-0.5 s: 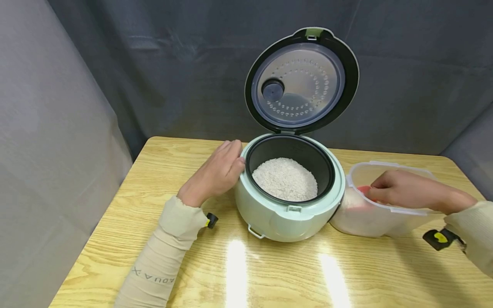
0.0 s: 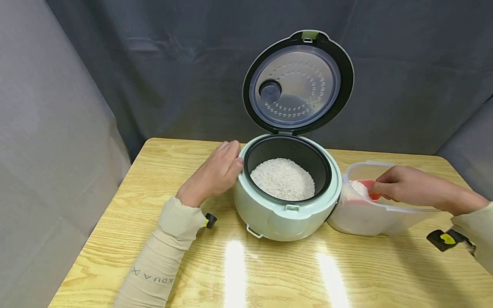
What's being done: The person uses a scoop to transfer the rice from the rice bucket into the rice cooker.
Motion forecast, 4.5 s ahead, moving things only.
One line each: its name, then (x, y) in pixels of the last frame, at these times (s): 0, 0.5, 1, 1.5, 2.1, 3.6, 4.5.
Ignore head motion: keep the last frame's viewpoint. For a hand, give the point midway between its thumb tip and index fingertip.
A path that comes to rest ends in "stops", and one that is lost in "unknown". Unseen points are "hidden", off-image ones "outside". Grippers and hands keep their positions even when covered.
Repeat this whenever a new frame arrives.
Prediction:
red plastic rice scoop: (361, 192) (368, 188) (373, 184) (381, 181) (385, 176) (315, 165) (306, 170)
right hand: (374, 194) (389, 193) (393, 192) (408, 189) (407, 185) (336, 170) (337, 173)

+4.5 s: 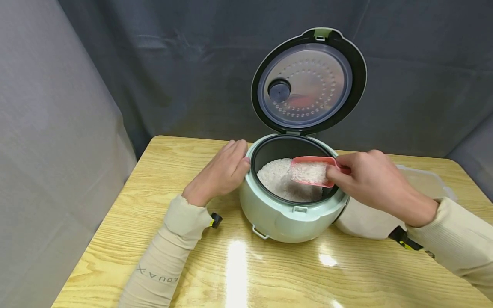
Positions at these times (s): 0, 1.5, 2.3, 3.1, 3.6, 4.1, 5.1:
red plastic rice scoop: (314, 171) (310, 168) (350, 161) (397, 169) (403, 178) (402, 186) hidden
right hand: (347, 175) (337, 178) (383, 174) (433, 179) (438, 185) (438, 190) unknown

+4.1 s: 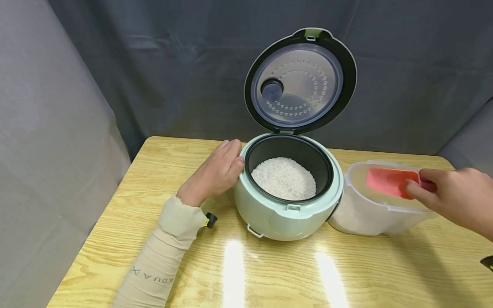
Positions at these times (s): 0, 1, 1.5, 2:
red plastic rice scoop: (393, 183) hidden hidden (373, 203)

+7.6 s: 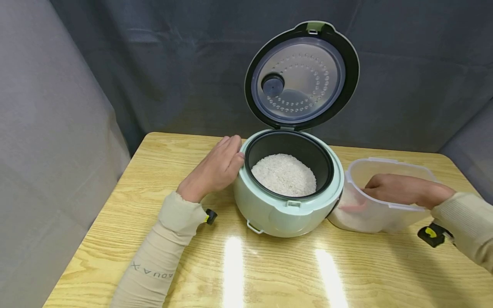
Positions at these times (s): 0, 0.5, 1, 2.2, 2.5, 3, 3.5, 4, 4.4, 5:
red plastic rice scoop: hidden hidden hidden (358, 195) (362, 191) (368, 186) (373, 183) (381, 180) (387, 178) (386, 172)

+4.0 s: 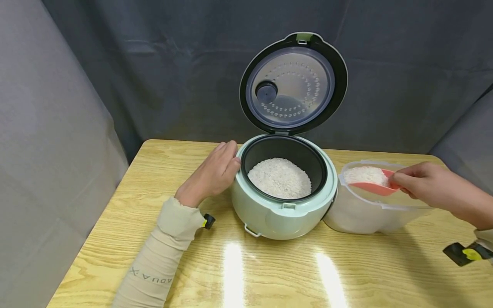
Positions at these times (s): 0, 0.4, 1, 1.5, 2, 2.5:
red plastic rice scoop: (373, 181) (379, 179) (377, 173) (356, 164) (327, 158) (307, 157)
right hand: (391, 183) (400, 184) (400, 179) (378, 171) (350, 167) (332, 164)

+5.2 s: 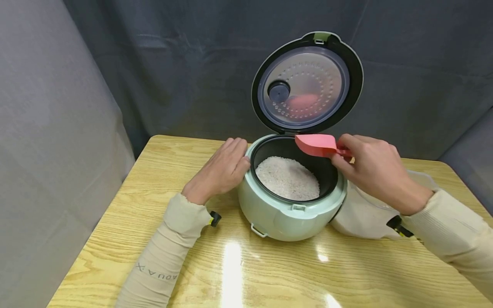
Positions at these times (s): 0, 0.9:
red plastic rice scoop: (317, 145) (369, 151)
right hand: (343, 157) (397, 167)

